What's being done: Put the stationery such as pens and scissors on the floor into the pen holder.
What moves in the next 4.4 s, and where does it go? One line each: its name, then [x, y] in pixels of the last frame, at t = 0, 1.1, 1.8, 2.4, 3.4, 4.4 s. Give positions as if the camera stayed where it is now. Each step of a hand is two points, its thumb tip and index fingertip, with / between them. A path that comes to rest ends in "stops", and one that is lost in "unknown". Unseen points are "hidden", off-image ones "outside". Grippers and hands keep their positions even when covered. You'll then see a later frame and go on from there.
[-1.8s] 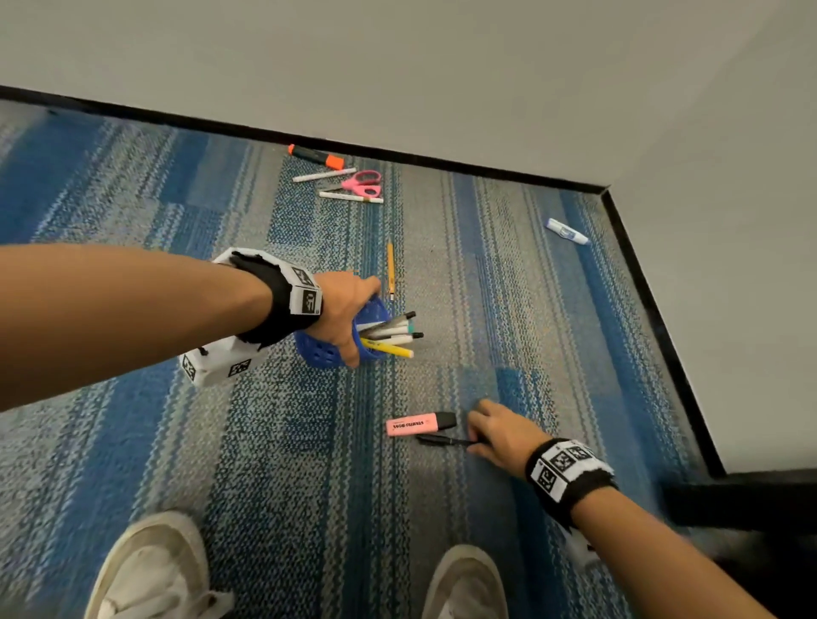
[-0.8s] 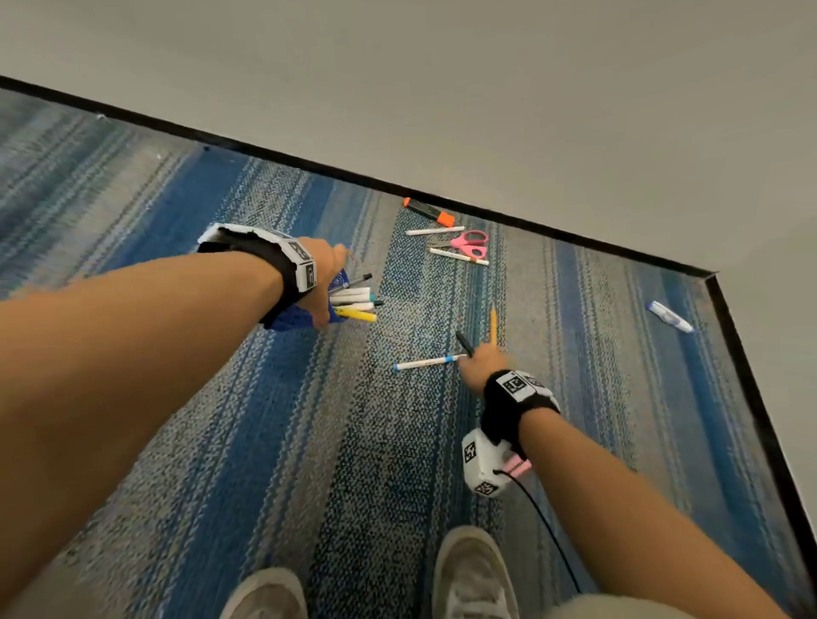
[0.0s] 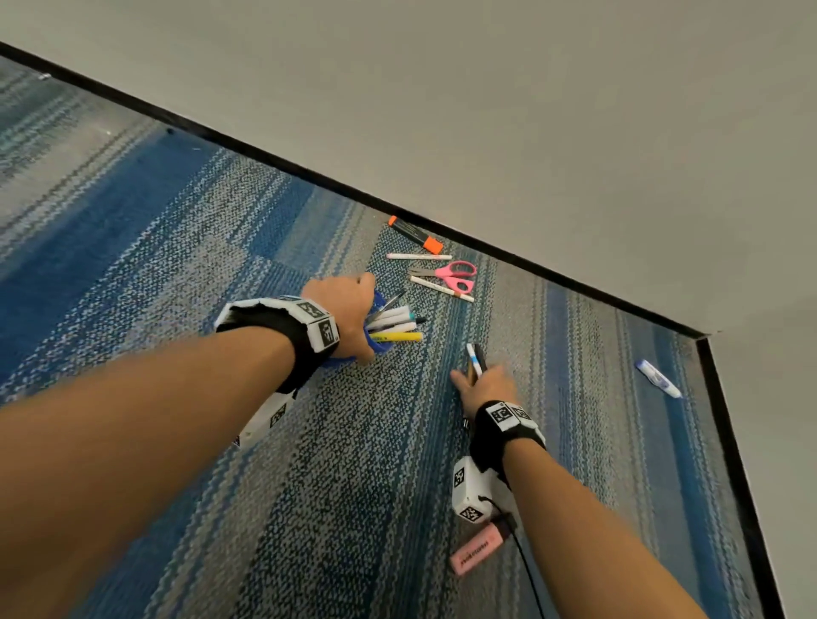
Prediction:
blue pen holder: [361, 332] [349, 287] [354, 287] [416, 345] [404, 363] [287, 254]
black pen: [481, 361] [466, 238] [454, 226] hidden hidden hidden
white pen with blue band: [475, 361] [461, 245] [457, 239] hidden hidden hidden
yellow pencil: [470, 374] hidden hidden hidden [435, 339] [304, 232]
thin white pen: [419, 257] [419, 257] [445, 246] hidden hidden hidden
pink highlighter: [481, 545] [481, 545] [481, 545] [481, 545] [525, 355] [307, 267]
orange and black highlighter: [416, 235] [416, 235] [416, 235] [416, 235] [416, 235] [395, 223]
left hand: [379, 359]/[363, 303] [374, 289]/[339, 268] [375, 291]/[337, 272] [438, 373]/[430, 305] [420, 401]/[418, 329] [312, 278]/[286, 231]
right hand: [457, 367]/[482, 378] [448, 259]/[460, 264] [432, 253]/[437, 257] [462, 326]/[453, 298] [506, 359]/[541, 331] [397, 255]/[404, 218]

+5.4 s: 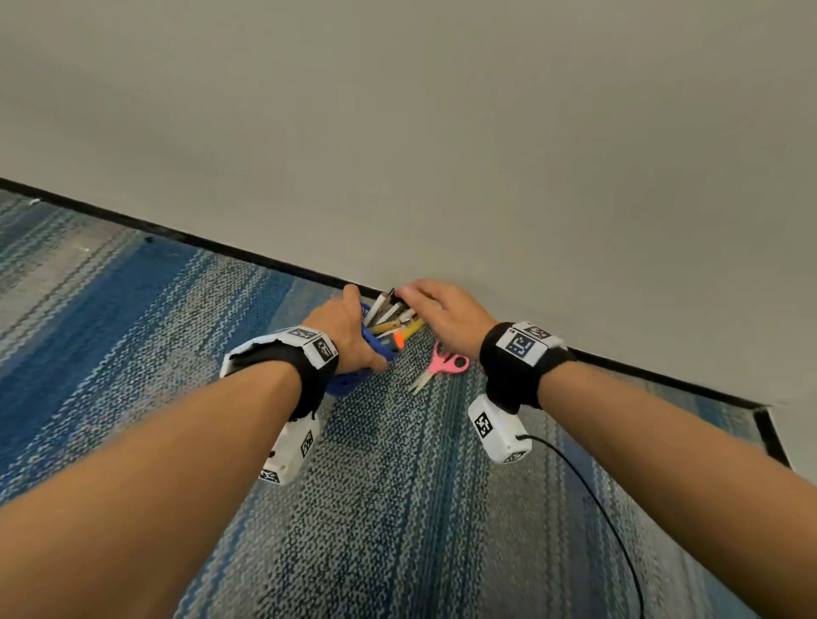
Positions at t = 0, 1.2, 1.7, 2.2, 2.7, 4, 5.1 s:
blue pen holder: [359, 352] [542, 401] [605, 422] [621, 423] [604, 426] hidden hidden
orange and black highlighter: [393, 341] [564, 432] [653, 434] [665, 442] [649, 436] hidden hidden
pink scissors: [440, 366] [574, 412] [660, 411] [675, 417] [650, 408] hidden hidden
white and blue correction pen: hidden hidden [718, 467] [677, 463] [688, 371] hidden hidden
left hand: [389, 368]/[358, 316] [541, 440]/[539, 369] [635, 454]/[613, 387] [650, 461]/[616, 398] [643, 457]/[605, 396] unknown
right hand: [405, 291]/[400, 298] [586, 414]/[580, 367] [737, 487]/[738, 467] [697, 475]/[688, 451] [722, 361]/[742, 351] unknown

